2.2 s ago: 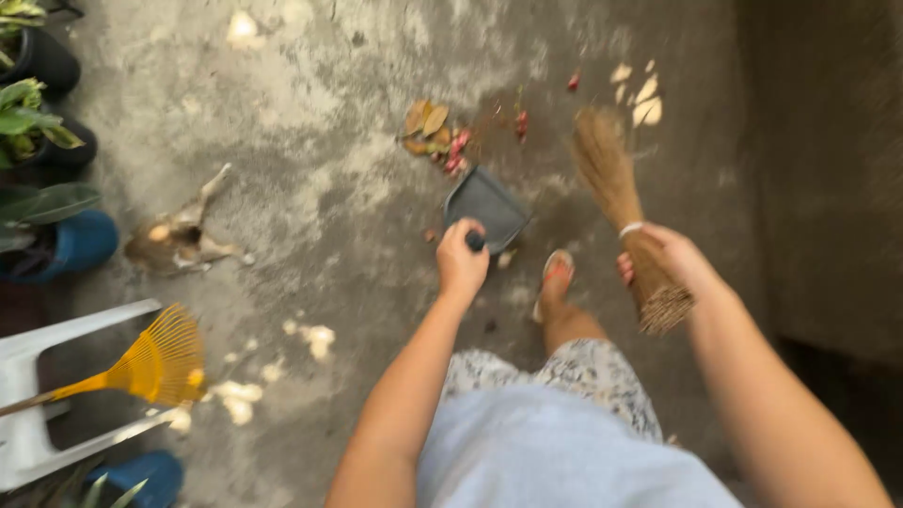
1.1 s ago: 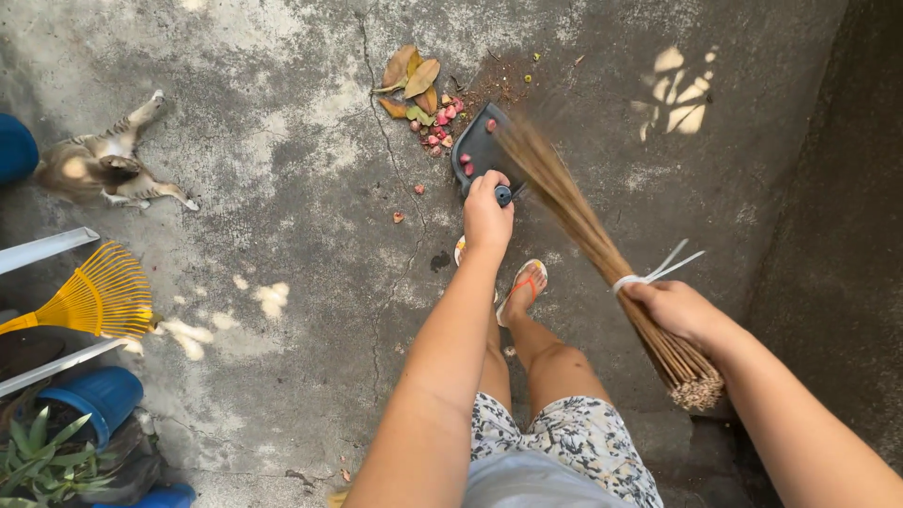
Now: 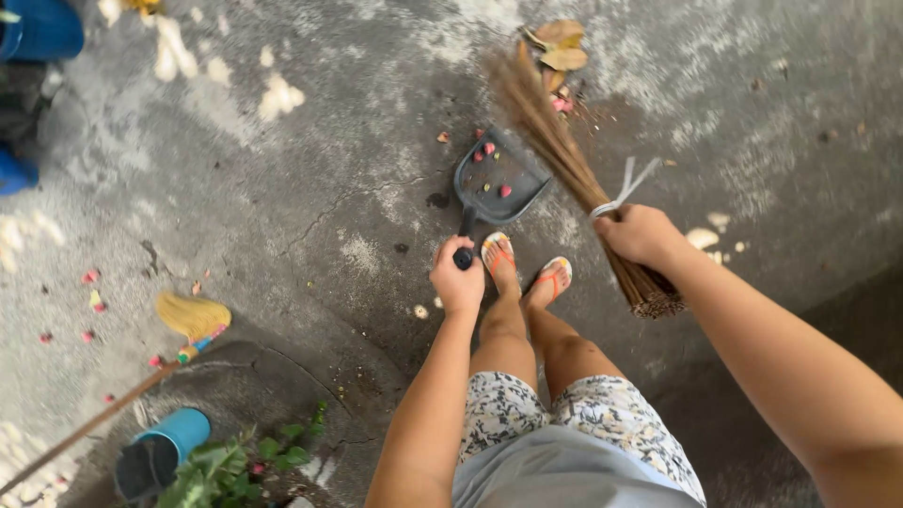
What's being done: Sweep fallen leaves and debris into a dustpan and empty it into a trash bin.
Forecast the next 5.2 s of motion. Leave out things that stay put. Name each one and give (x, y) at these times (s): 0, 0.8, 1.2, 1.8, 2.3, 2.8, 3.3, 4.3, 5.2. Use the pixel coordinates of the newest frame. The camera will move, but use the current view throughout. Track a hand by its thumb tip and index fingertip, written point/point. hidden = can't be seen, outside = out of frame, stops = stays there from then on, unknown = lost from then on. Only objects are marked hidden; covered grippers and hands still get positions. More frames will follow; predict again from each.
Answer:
dark gray long-handled dustpan: (495, 186) (470, 180) (505, 127) (487, 140) (477, 160) (467, 150) (464, 160) (439, 187) (366, 246)
brown stick broom: (586, 190) (630, 151) (626, 119) (588, 190) (569, 137) (619, 171) (540, 244) (512, 187) (435, 259)
pile of fallen leaves and pink fruit debris: (556, 59) (556, 59) (539, 76) (502, 130) (489, 162) (481, 154) (476, 162) (459, 183) (387, 189)
left hand: (473, 255)/(468, 245) (486, 235)/(482, 224) (506, 166)/(504, 150) (499, 183)/(494, 170) (487, 201)/(481, 191) (473, 200)/(472, 191) (471, 206)/(470, 194) (452, 238)/(441, 229) (338, 271)/(322, 277)
right hand: (596, 221)/(615, 223) (658, 173)/(678, 173) (623, 149)/(654, 159) (602, 217)/(626, 234) (577, 173)/(601, 180) (636, 210)/(640, 210) (544, 271)/(564, 290) (521, 220)/(551, 217) (422, 293)/(400, 201)

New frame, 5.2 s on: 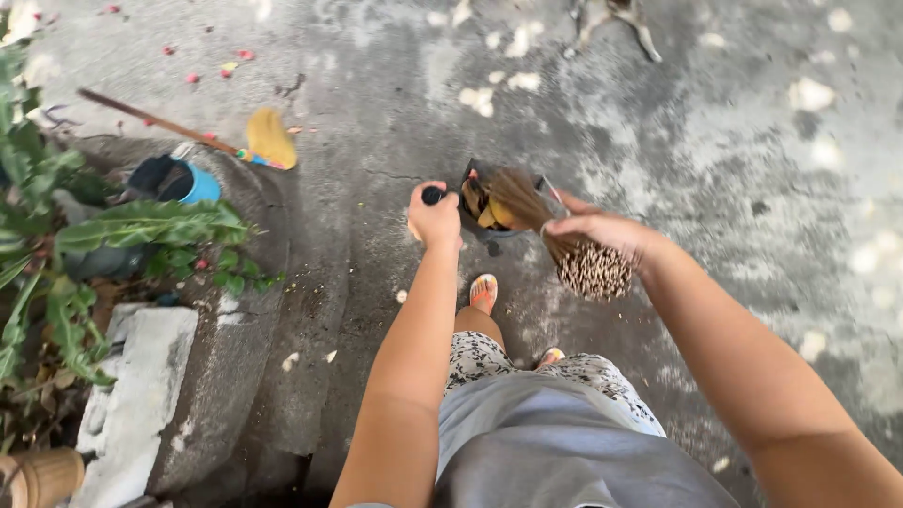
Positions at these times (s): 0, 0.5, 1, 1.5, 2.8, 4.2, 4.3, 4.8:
dark gray long-handled dustpan: (483, 203) (366, 92) (220, 33) outside outside outside outside outside
brown stick broom: (547, 229) (398, 78) (275, 2) outside outside outside outside outside
pile of fallen leaves and pink fruit debris: (487, 205) (421, 118) (315, 90) (211, 34) outside outside stops
left hand: (454, 198)/(445, 191) (337, 94)/(322, 80) (197, 29)/(181, 18) outside outside outside outside outside
right hand: (539, 228)/(554, 192) (384, 63)/(415, 48) outside outside outside outside outside outside

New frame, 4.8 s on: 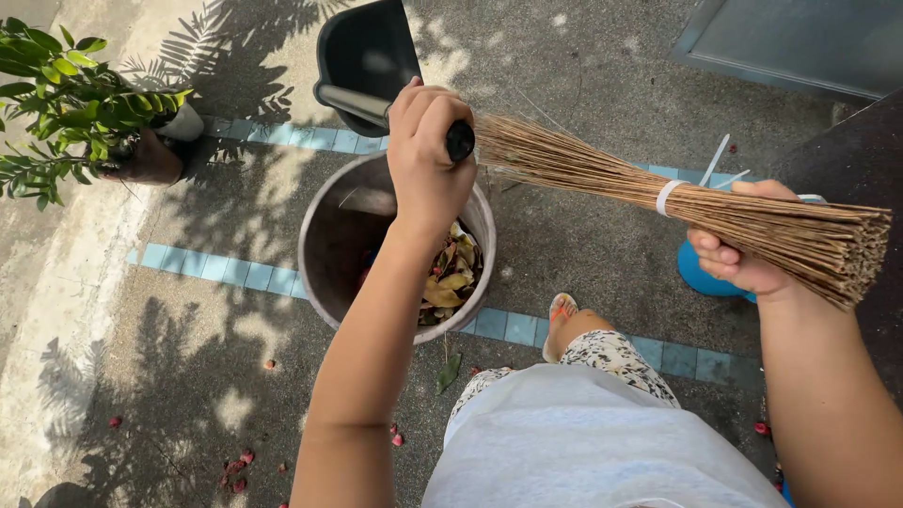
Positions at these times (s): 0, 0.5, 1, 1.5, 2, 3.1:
dark gray long-handled dustpan: (370, 79) outside outside outside outside outside
brown stick broom: (670, 198) (743, 20) outside outside outside outside
left hand: (449, 145)/(465, 128) outside outside outside outside outside
right hand: (739, 189)/(692, 215) outside/(744, 24) outside outside outside outside

